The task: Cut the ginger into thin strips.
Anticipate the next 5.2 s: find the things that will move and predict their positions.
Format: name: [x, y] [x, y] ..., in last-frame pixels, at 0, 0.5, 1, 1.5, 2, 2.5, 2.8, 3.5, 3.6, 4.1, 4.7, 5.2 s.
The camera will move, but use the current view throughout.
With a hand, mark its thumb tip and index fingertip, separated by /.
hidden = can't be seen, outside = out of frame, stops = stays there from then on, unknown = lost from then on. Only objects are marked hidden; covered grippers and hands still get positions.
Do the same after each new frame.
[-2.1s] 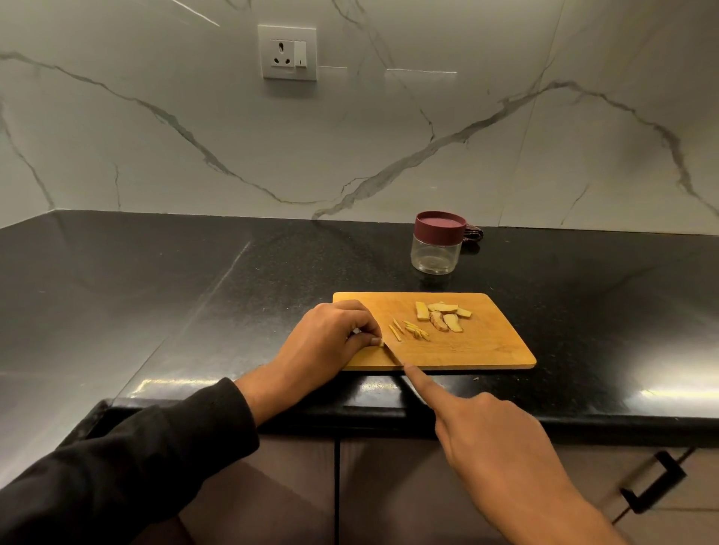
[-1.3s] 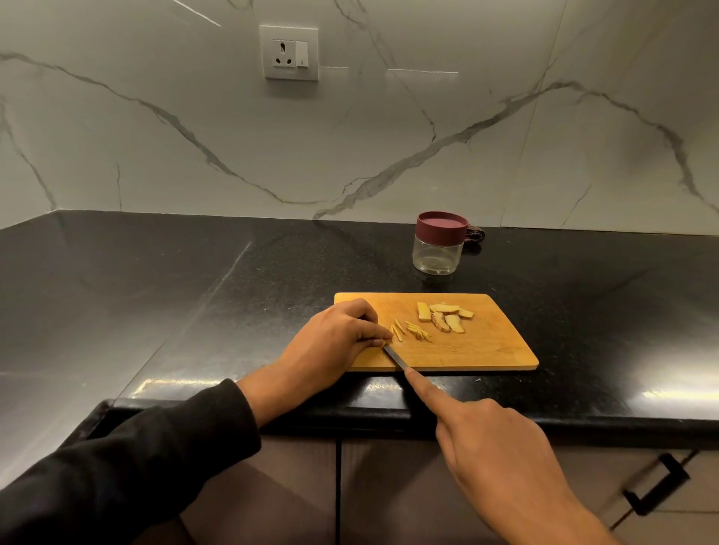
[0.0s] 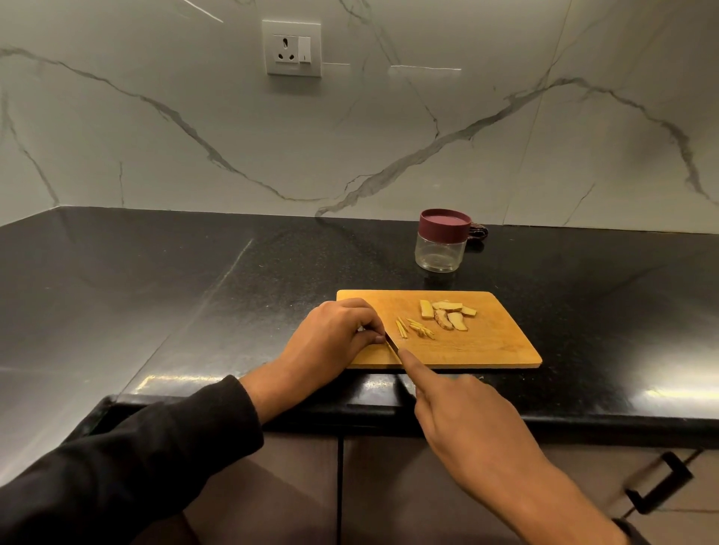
small knife with green handle: [399, 357] [402, 361] [404, 360] [414, 347] [397, 349] [403, 359] [404, 367] [404, 368] [404, 368] [404, 366] [406, 364] [403, 340]
left hand: [382, 335]/[383, 333] [382, 335]/[385, 333] [382, 337]/[398, 329] [380, 335]/[383, 336] [380, 334]/[384, 334] [380, 334]/[383, 334] [380, 333]/[383, 334] [379, 332]/[383, 331] [380, 332]/[385, 331] [382, 334]/[395, 327] [380, 332]/[383, 329] [381, 333]/[384, 331]
right hand: [415, 378]/[403, 323] [440, 400]/[406, 343] [433, 400]/[409, 342] [429, 378]/[421, 320] [401, 358]/[391, 312] [419, 391]/[406, 334] [436, 409]/[403, 351] [434, 406]/[405, 350] [434, 405]/[406, 348] [433, 403]/[405, 347] [430, 403]/[408, 345] [416, 354]/[402, 309]

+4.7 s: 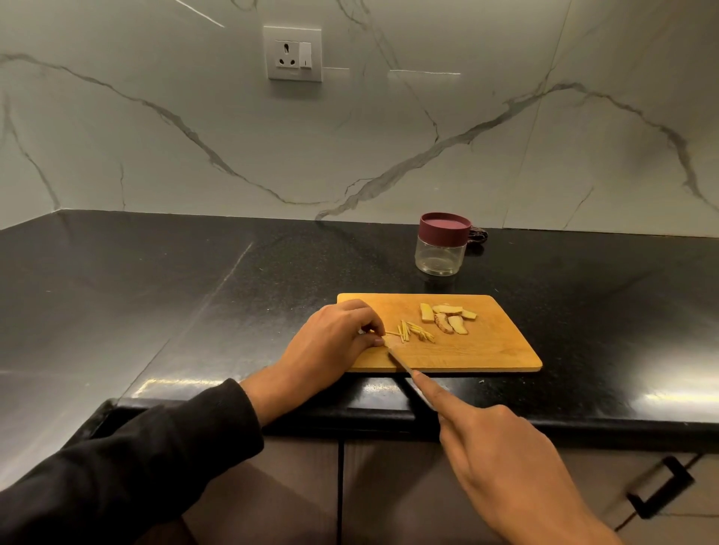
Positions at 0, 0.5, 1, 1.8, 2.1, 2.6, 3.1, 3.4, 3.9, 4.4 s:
small knife with green handle: [407, 367] [403, 344] [398, 345] [391, 346] [395, 356] [401, 369] stops
left hand: [380, 336]/[384, 333] [381, 337]/[384, 335] [381, 336]/[382, 334] [381, 337]/[382, 336] [382, 337]/[382, 335] [380, 336]/[383, 335] [382, 334]/[388, 333] [383, 334]/[389, 333] [385, 336]/[395, 331] [384, 334]/[398, 321]
right hand: [430, 407]/[408, 349] [417, 357]/[403, 312] [406, 358]/[397, 314] [396, 362]/[391, 315] [404, 381]/[399, 326] [442, 413]/[405, 351] [432, 410]/[403, 354] [428, 410]/[403, 353] stops

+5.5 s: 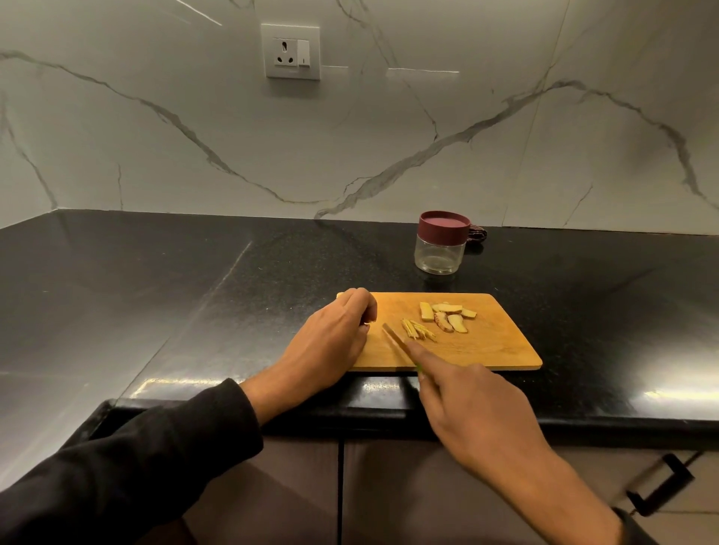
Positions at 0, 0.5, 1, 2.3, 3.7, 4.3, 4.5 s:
small knife with green handle: [401, 344] [406, 341] [422, 337] [422, 343] [415, 342] [405, 346] [405, 345]
rectangular ginger slice: [426, 311] [426, 311] [426, 311] [425, 305] [387, 339] stops
left hand: [367, 323]/[372, 316] [366, 322]/[372, 318] [366, 323]/[374, 320] [429, 310]/[427, 293] [389, 342]/[387, 334] stops
right hand: [418, 359]/[408, 312] [424, 354]/[408, 311] [439, 350]/[420, 311] [442, 356]/[420, 318] [426, 360]/[414, 315] [413, 357]/[400, 312] [412, 355]/[398, 311]

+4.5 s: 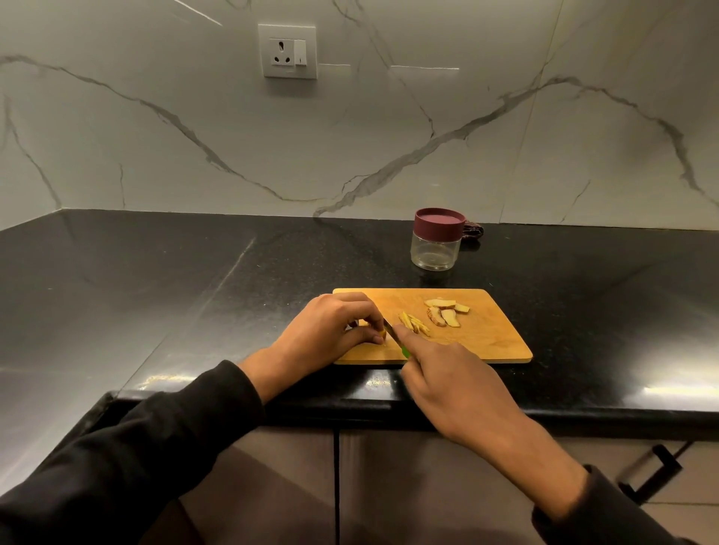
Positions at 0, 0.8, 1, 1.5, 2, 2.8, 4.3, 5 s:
small knife with green handle: [397, 338] [392, 339] [393, 344] [391, 343] [407, 355] [399, 334] [388, 336] [392, 343]
right hand: [403, 348]/[390, 306] [394, 345]/[385, 304] [395, 351]/[386, 306] [402, 378]/[394, 322] [432, 383]/[417, 322] [417, 360]/[407, 307] [393, 338]/[387, 300] [408, 380]/[400, 321]

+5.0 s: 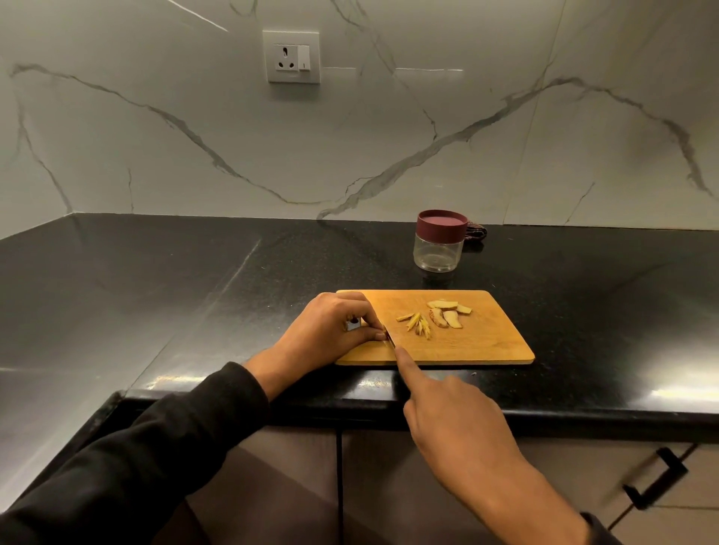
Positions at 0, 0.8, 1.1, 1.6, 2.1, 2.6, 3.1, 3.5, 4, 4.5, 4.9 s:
small knife with green handle: [393, 344] [389, 333] [391, 340] [399, 334] [422, 350] [427, 355] [423, 333] [394, 340] [386, 338] [389, 341] [396, 347]
right hand: [410, 380]/[401, 322] [397, 355]/[392, 308] [411, 375]/[401, 315] [421, 375]/[415, 312] [426, 363]/[418, 323] [444, 367]/[426, 338] [426, 346]/[415, 307] [397, 348]/[393, 303] [388, 337]/[382, 299] [403, 376]/[396, 317] [429, 381]/[408, 321]

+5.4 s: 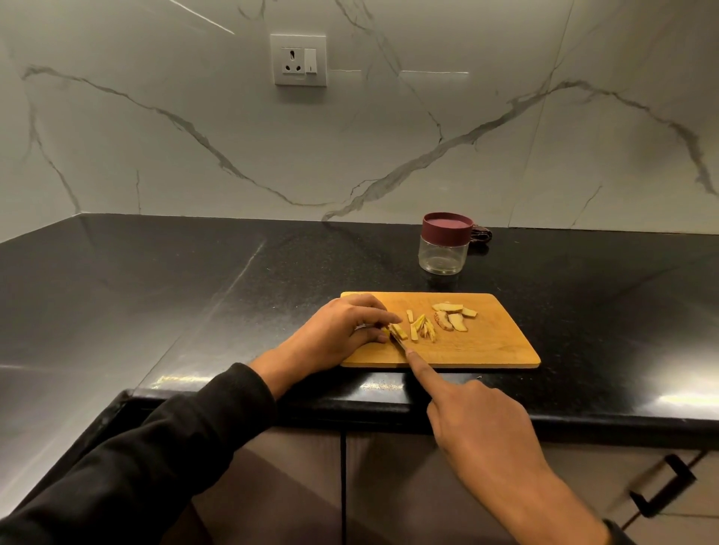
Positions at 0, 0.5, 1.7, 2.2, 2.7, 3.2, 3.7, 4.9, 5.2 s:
small knife with green handle: [402, 347] [415, 330] [393, 345] [400, 353] [400, 351] [413, 337] [415, 332] [396, 339] [392, 340]
left hand: [384, 333]/[401, 318] [387, 336]/[382, 330] [381, 333]/[385, 331] [383, 333]/[383, 327] [381, 333]/[398, 321] [383, 335]/[384, 327] stops
right hand: [430, 380]/[415, 323] [428, 355]/[424, 306] [394, 350]/[388, 308] [434, 389]/[413, 328] [430, 392]/[413, 331] [433, 359]/[424, 309] [426, 346]/[418, 303] [400, 344]/[392, 302] [394, 337]/[386, 300]

